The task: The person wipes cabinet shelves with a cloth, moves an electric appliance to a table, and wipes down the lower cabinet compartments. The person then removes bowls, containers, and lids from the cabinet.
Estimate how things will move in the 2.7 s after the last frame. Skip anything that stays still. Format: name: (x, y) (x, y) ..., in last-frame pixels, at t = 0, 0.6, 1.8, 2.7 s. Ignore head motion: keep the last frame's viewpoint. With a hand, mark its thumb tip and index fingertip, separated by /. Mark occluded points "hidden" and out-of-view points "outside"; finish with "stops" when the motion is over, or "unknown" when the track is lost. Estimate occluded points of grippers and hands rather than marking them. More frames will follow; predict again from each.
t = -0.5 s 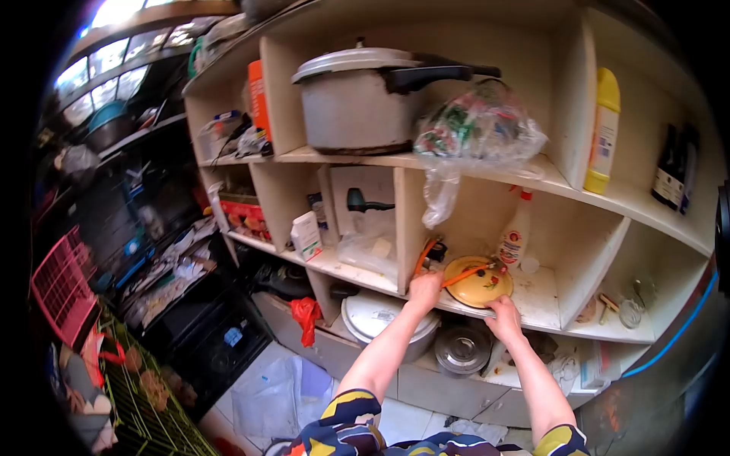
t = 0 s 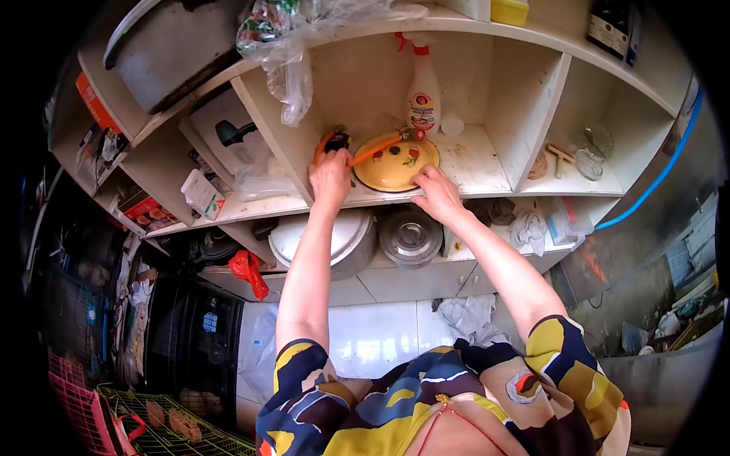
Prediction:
yellow enamel lid: (396, 162) (400, 158) (525, 269) (575, 424)
orange gas hose with regulator: (365, 154) (367, 145) (363, 173) hidden
left hand: (344, 167)/(346, 163) (344, 154)/(347, 151) (410, 249)/(413, 246) (583, 350)/(586, 350)
right hand: (417, 199)/(416, 184) (427, 179)/(426, 169) (556, 288)/(552, 284) (570, 440)/(570, 440)

